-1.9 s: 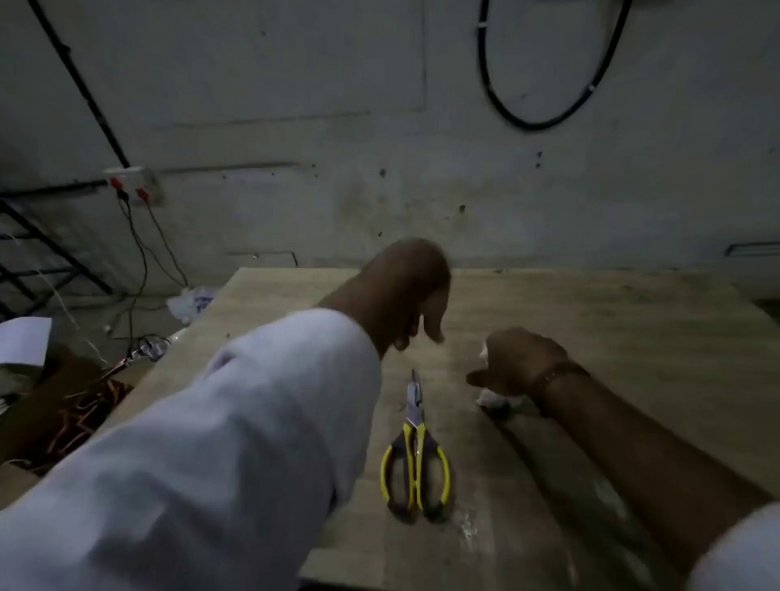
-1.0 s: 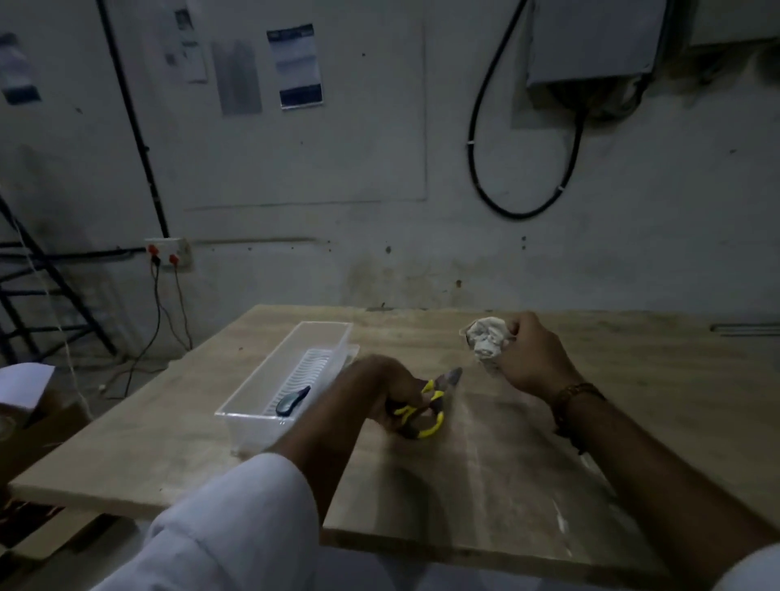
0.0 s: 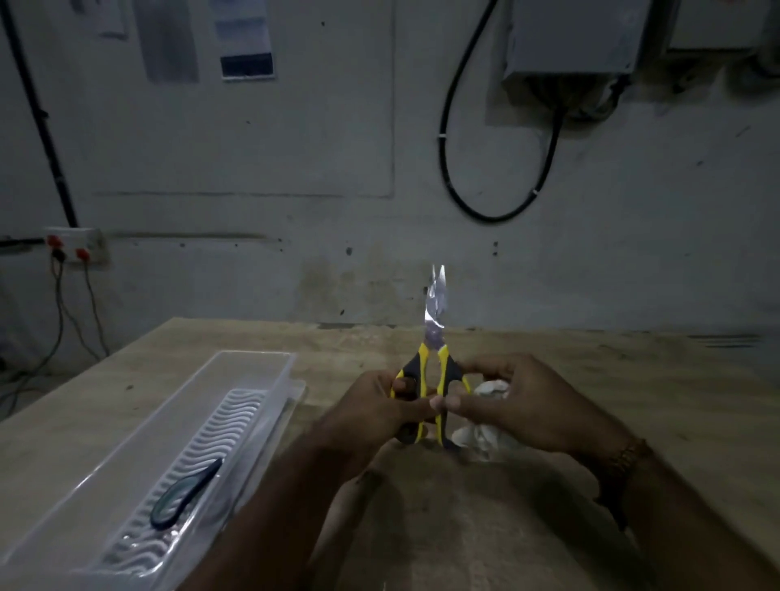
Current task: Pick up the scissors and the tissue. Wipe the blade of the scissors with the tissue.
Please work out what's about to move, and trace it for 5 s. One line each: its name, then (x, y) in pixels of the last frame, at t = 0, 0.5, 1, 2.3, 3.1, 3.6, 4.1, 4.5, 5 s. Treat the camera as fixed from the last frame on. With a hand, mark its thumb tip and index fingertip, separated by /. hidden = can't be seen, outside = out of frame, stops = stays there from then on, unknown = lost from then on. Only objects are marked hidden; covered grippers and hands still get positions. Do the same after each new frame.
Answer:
yellow and black scissors: (434, 359) (449, 375) (420, 380) (446, 408) (462, 407) (469, 404) (465, 423) (448, 408) (445, 413)
crumpled white tissue: (485, 420) (507, 428) (495, 388) (473, 383) (476, 370) (486, 367) (551, 342) (485, 382) (469, 381)
left hand: (439, 403)/(447, 403) (441, 389)/(438, 370) (436, 371)/(419, 408) (459, 399)/(451, 433) (480, 397)/(458, 430) (485, 399)/(469, 432) (477, 419)/(457, 470) (466, 408)/(445, 453) (469, 410)/(457, 446)
right hand: (445, 400)/(441, 371) (470, 407)/(484, 414) (485, 350)/(484, 370) (461, 365)/(445, 370) (475, 355)/(458, 361) (489, 345)/(479, 350) (551, 320)/(531, 326) (486, 371)/(464, 369) (447, 372)/(443, 381)

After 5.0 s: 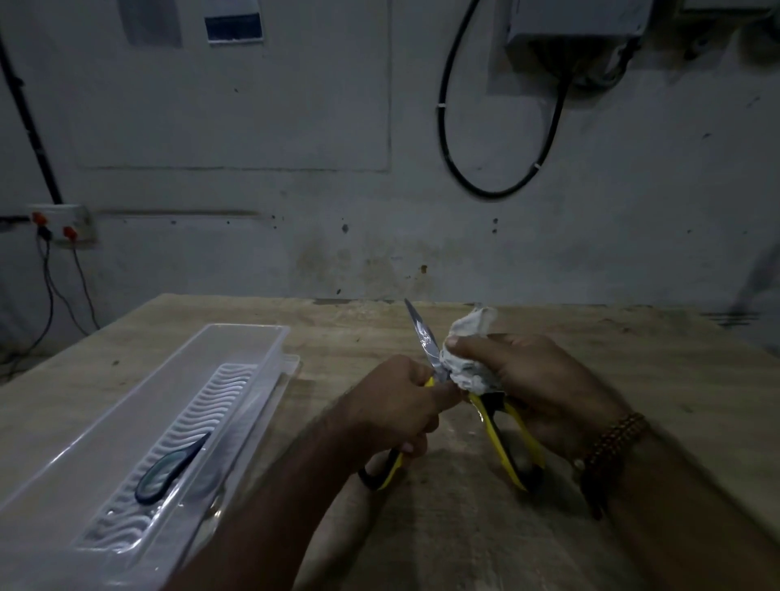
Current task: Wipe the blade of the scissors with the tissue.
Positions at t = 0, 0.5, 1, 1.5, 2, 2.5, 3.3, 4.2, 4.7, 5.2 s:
yellow and black scissors: (446, 383) (448, 382) (460, 380) (465, 378) (459, 383) (449, 378) (467, 379) (447, 388) (435, 393) (447, 397)
crumpled white tissue: (470, 351) (474, 354) (477, 345) (493, 332) (558, 299) (463, 349) (554, 304) (439, 362) (412, 343) (432, 361)
left hand: (471, 381)/(458, 417) (471, 378)/(460, 411) (481, 375)/(461, 410) (485, 379)/(468, 417) (479, 383)/(458, 416) (468, 369)/(440, 406) (484, 376)/(458, 422) (470, 395)/(470, 411) (472, 396)/(449, 414) (479, 397)/(469, 418)
right hand: (448, 341)/(443, 352) (451, 344)/(460, 347) (463, 327)/(462, 333) (484, 308)/(480, 311) (560, 270)/(554, 279) (449, 350)/(469, 342) (555, 274)/(558, 276) (443, 358)/(433, 345) (421, 339)/(418, 333) (431, 353)/(419, 337)

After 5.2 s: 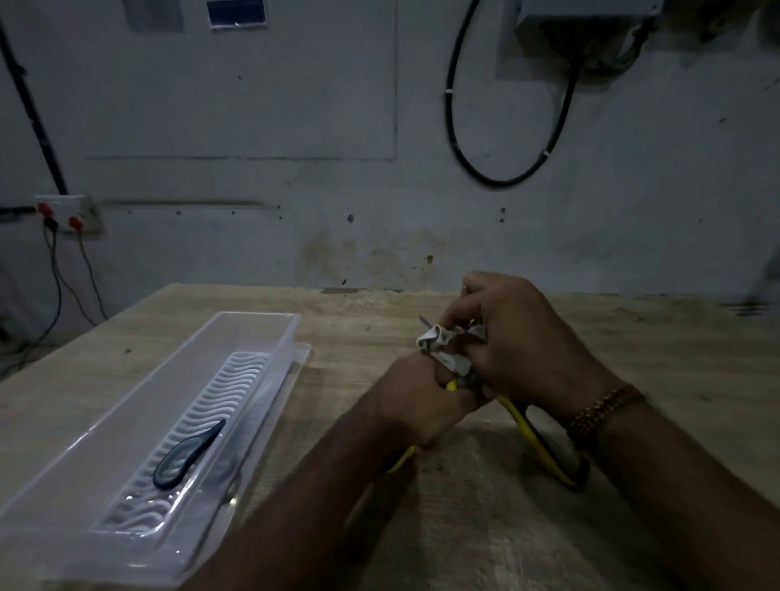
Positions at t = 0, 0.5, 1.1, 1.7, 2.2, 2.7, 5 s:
yellow and black scissors: (463, 385) (459, 385) (468, 376) (467, 372) (442, 364) (433, 359) hidden
crumpled white tissue: (446, 349) (444, 350) (424, 268) (478, 307) (441, 345) (432, 329) (470, 314)
left hand: (495, 385)/(486, 406) (490, 381)/(492, 390) (492, 372)/(456, 409) (485, 366)/(462, 390) (467, 369)/(460, 382) (451, 363)/(445, 380) unknown
right hand: (446, 341)/(433, 324) (449, 344)/(441, 338) (420, 269)/(428, 262) (473, 305)/(474, 287) (433, 357)/(432, 338) (438, 330)/(425, 322) (457, 286)/(430, 295)

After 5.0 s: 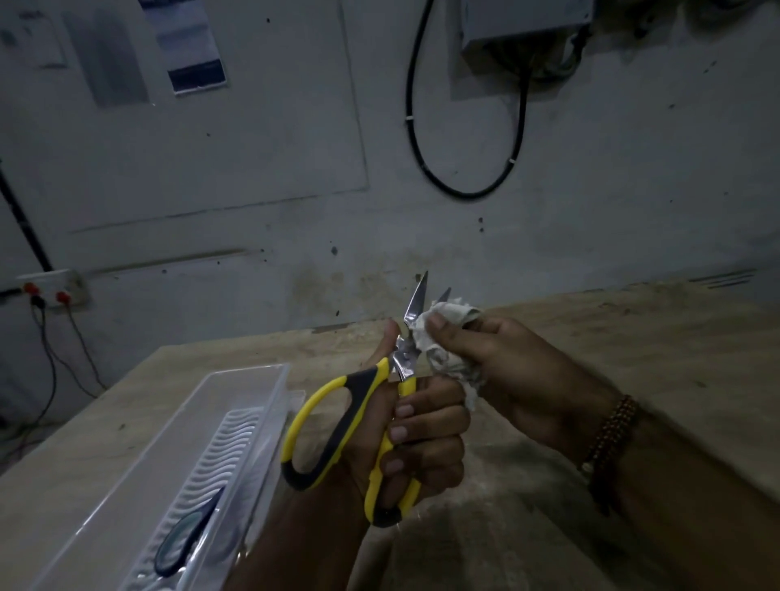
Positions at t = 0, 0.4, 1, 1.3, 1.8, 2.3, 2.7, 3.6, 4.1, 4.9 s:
yellow and black scissors: hidden hidden (453, 362) (457, 368) (456, 377) (462, 375) (466, 381) (463, 399) (455, 393) (463, 395)
crumpled white tissue: (448, 344) (443, 343) (504, 348) (494, 353) (487, 350) (489, 346) (497, 342) (452, 346) (439, 333) (453, 322)
right hand: (431, 319)/(408, 331) (430, 333)/(425, 327) (479, 312)/(474, 316) (470, 319)/(466, 323) (464, 319)/(453, 321) (470, 311)/(462, 314) (477, 305)/(473, 310) (440, 361)/(424, 328) (426, 336)/(430, 320) (437, 322)/(443, 305)

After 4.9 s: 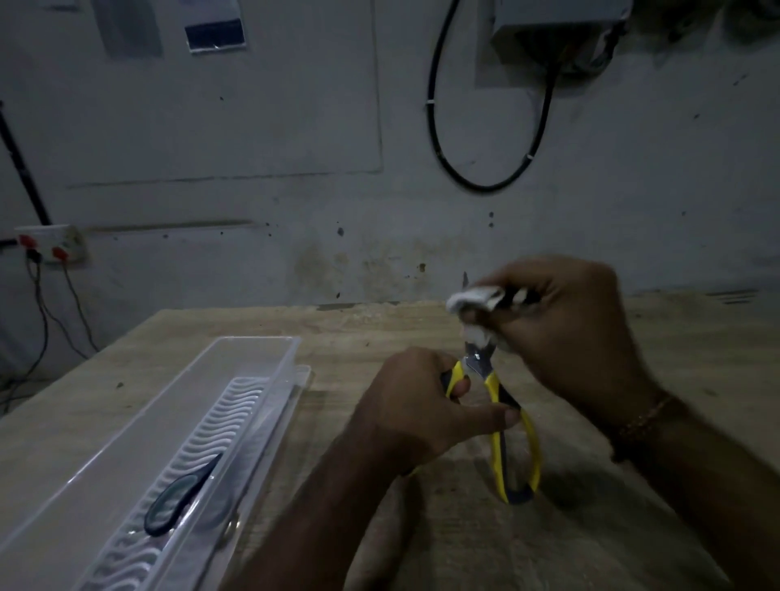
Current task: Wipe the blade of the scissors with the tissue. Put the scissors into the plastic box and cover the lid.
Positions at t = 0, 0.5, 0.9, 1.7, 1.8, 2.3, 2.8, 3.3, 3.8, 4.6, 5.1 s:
yellow and black scissors: (479, 381) (479, 378) (461, 374) (459, 378) (462, 383) (459, 378) (466, 379) (458, 377) (459, 384) (455, 383) (451, 384)
crumpled white tissue: (478, 306) (465, 285) (470, 258) (463, 292) (454, 325) (535, 264) (507, 343) (495, 292) (522, 325) (541, 489) (541, 489)
left hand: (511, 413)/(456, 412) (507, 409)/(451, 408) (503, 407)/(449, 409) (507, 410)/(451, 411) (504, 409)/(452, 411) (505, 408)/(438, 411) (502, 404)/(443, 415) (504, 402)/(455, 415) (502, 410)/(450, 415) (488, 418)/(454, 395) (471, 413)/(435, 370)
right hand: (461, 304)/(469, 287) (441, 284)/(451, 280) (481, 264)/(492, 261) (474, 303)/(483, 292) (456, 326)/(461, 317) (524, 248)/(537, 257) (459, 330)/(440, 345) (470, 283)/(474, 292) (524, 298)/(519, 317) (498, 347)/(517, 340) (468, 385)/(464, 395)

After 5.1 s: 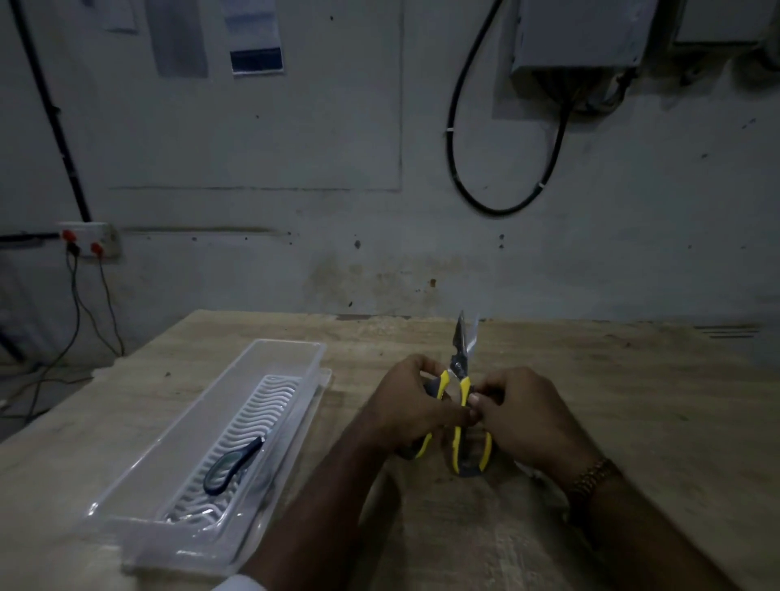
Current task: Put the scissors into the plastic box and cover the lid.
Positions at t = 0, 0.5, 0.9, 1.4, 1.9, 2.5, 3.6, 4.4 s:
yellow and black scissors: (457, 388) (440, 397) (186, 446) (69, 544) outside stops
clear plastic box: (219, 445) (219, 445) (219, 445) (214, 463) (200, 405) (203, 437) (259, 453) (271, 451)
clear plastic lid: (296, 436) (296, 436) (296, 436) (296, 436) (281, 451) (348, 394) (293, 387) (291, 431)
left hand: (472, 418)/(443, 380) (458, 402)/(413, 331) (280, 310)/(265, 340) (197, 427)/(181, 434) (163, 393)/(161, 378) (163, 428)/(156, 427) (233, 390)/(221, 397) (273, 363)/(272, 311)
right hand: (470, 394)/(467, 403) (454, 385)/(449, 393) (316, 376)/(315, 389) (243, 399)/(263, 396) (277, 462)/(300, 443) (371, 358)/(376, 347) (243, 432)/(313, 401) (298, 362)/(325, 333)

